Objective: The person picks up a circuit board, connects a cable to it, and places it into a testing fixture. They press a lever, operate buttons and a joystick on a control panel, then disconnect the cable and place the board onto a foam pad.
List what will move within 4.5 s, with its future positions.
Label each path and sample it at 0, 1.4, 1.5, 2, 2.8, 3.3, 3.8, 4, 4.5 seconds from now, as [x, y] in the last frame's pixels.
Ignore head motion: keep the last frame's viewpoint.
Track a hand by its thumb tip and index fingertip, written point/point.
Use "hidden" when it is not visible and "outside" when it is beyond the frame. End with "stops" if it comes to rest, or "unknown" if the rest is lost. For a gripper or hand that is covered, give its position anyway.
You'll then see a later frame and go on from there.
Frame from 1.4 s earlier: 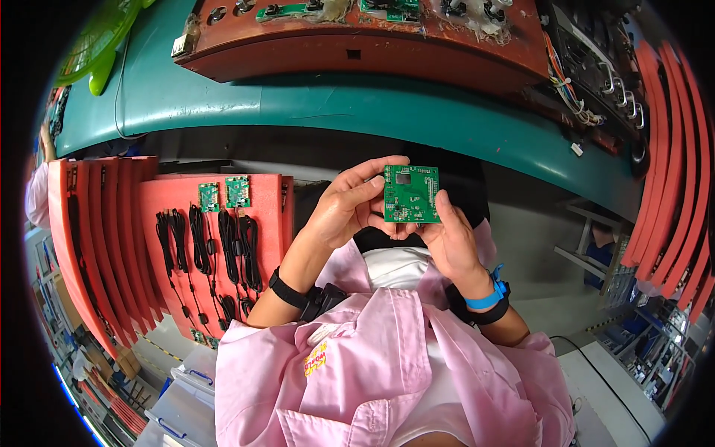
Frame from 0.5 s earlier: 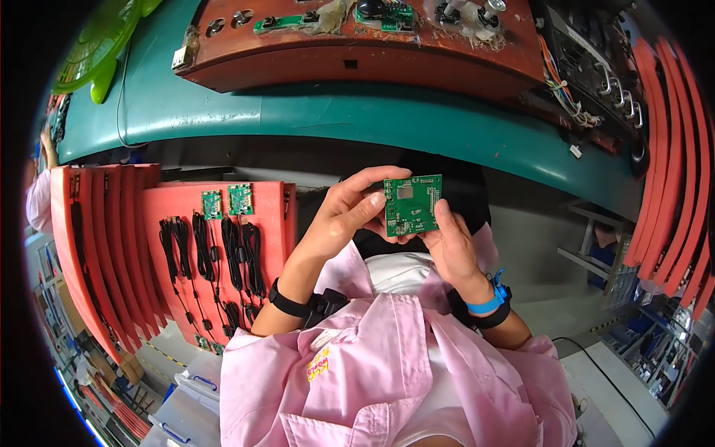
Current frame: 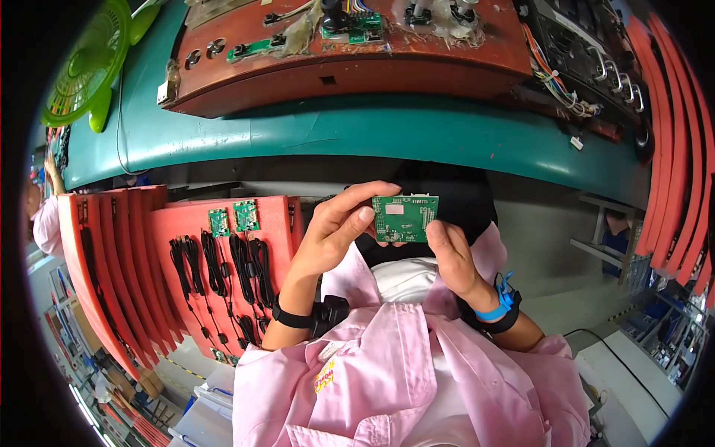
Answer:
green circuit board: [404, 219] [101, 191] [123, 150] outside outside outside stops
black bundled USB cable: hidden [250, 290] [254, 277] [224, 188] [225, 218] [323, 238] [361, 275] [284, 282] [262, 251]
left hand: [373, 208]/[393, 187] [110, 286]/[95, 152] [120, 239]/[110, 125] [155, 24]/outside outside unknown
right hand: [435, 221]/[395, 222] [195, 327]/[264, 350] [199, 305]/[266, 335] [164, 220]/[189, 227] [188, 162]/[178, 161] [302, 274]/[298, 246] [356, 308]/[337, 298] [338, 303]/[331, 290] [286, 283]/[270, 254]

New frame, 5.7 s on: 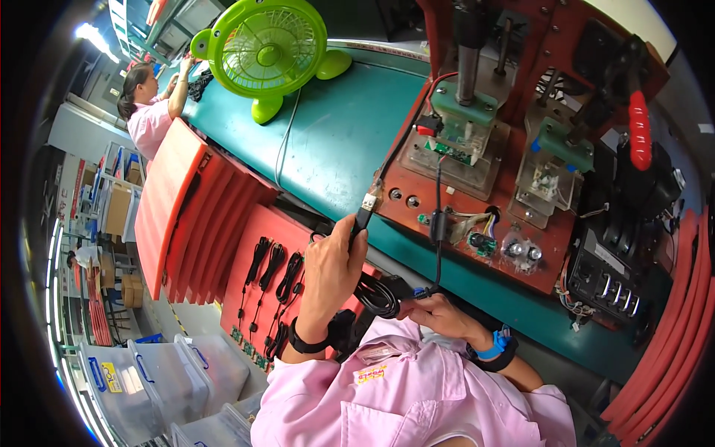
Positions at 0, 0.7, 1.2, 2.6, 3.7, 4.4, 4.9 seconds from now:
black bundled USB cable: [378, 295] [430, 268] [427, 295] stops
left hand: [362, 239]/[356, 224] [399, 152]/[391, 148] [398, 165]/[396, 161] [412, 168]/[407, 166] [499, 272]/[485, 272] stops
right hand: [408, 315]/[397, 310] [435, 278]/[437, 269] [453, 282]/[451, 273] [477, 287]/[469, 285] [645, 223]/[649, 229] [644, 245]/[646, 242] [638, 242]/[641, 252]

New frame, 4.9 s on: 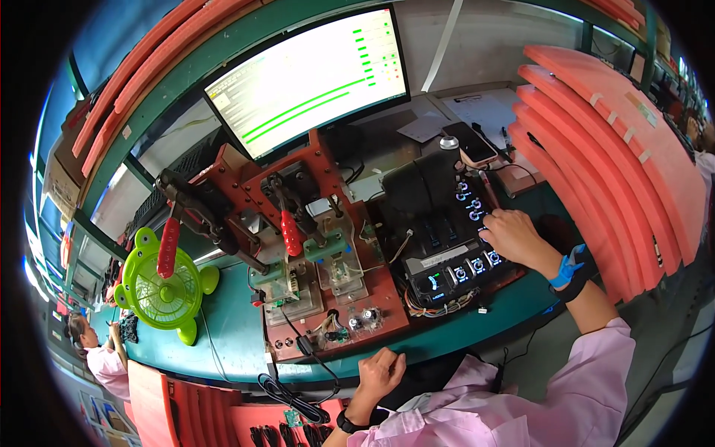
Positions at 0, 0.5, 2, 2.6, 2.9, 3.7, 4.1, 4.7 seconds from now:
red-handled clamp lever: [168, 247] [168, 247] [172, 246] [169, 249] [169, 249] [169, 249] [141, 231] [176, 246]
right hand: [488, 235]/[497, 236] [492, 220]/[493, 217] [502, 234]/[494, 221] [495, 226]/[496, 221] [487, 219]/[496, 217] [512, 226]/[504, 219] [549, 270]/[545, 267] [531, 239]/[528, 233]

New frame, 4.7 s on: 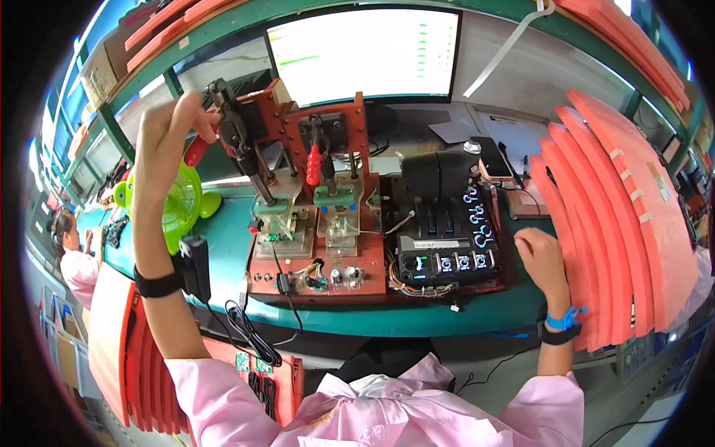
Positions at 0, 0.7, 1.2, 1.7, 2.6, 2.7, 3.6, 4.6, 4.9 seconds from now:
red-handled clamp lever: [198, 145] [190, 162] [189, 153] [189, 154] [168, 104] [193, 137] [195, 128] [196, 133] [206, 137]
left hand: [191, 93]/[199, 125] [272, 132]/[272, 131] [262, 94]/[242, 119] [263, 88]/[236, 120] [163, 63]/[163, 110] [170, 114]/[188, 148] [210, 147]/[210, 150] [215, 158]/[209, 150] [225, 193]/[208, 154]
right hand: [518, 243]/[517, 237] [489, 224]/[487, 220] [484, 214]/[495, 218] [491, 224]/[486, 216] [493, 239]/[487, 218] [497, 239]/[490, 216] [493, 228]/[492, 218] [492, 231]/[489, 223] [493, 249]/[490, 235]

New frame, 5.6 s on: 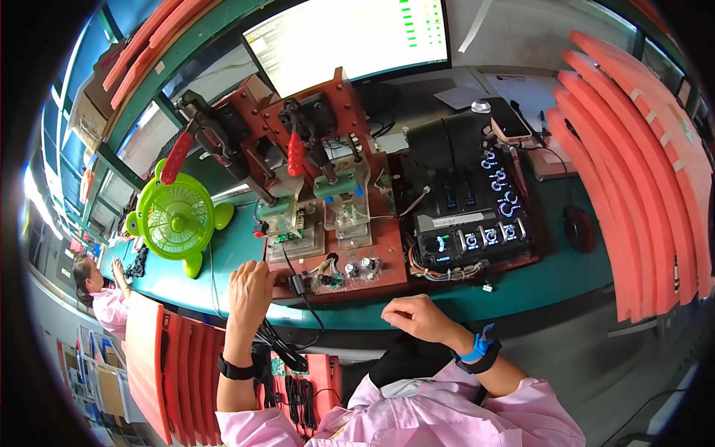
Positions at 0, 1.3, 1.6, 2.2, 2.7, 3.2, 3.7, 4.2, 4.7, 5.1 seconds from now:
left hand: [273, 276]/[266, 278] [270, 278]/[265, 281] [277, 283]/[272, 284] [277, 284]/[275, 282] [276, 294]/[269, 287] [283, 308]/[272, 287] [303, 315]/[284, 290] [299, 308]/[294, 278] [288, 312]/[294, 293] [322, 305]/[326, 285]

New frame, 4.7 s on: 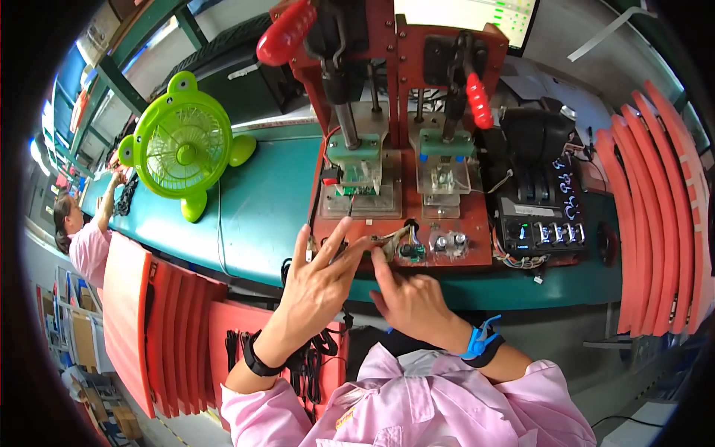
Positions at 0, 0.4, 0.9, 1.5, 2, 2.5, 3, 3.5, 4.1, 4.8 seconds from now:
left hand: [341, 276]/[353, 251] [395, 270]/[407, 246] [414, 263]/[407, 256] [401, 265]/[395, 241] [390, 286]/[370, 249] [446, 294]/[441, 246] [441, 280]/[436, 222] [460, 289]/[465, 222] [429, 334]/[433, 317] [477, 288]/[460, 290]
right hand: [379, 293]/[378, 249] [421, 298]/[416, 280] [454, 292]/[452, 288] [443, 294]/[438, 283] [423, 294]/[415, 266] [461, 288]/[454, 272] [469, 277]/[463, 273] [474, 274]/[469, 270] [481, 280]/[477, 275] [509, 221]/[515, 218]

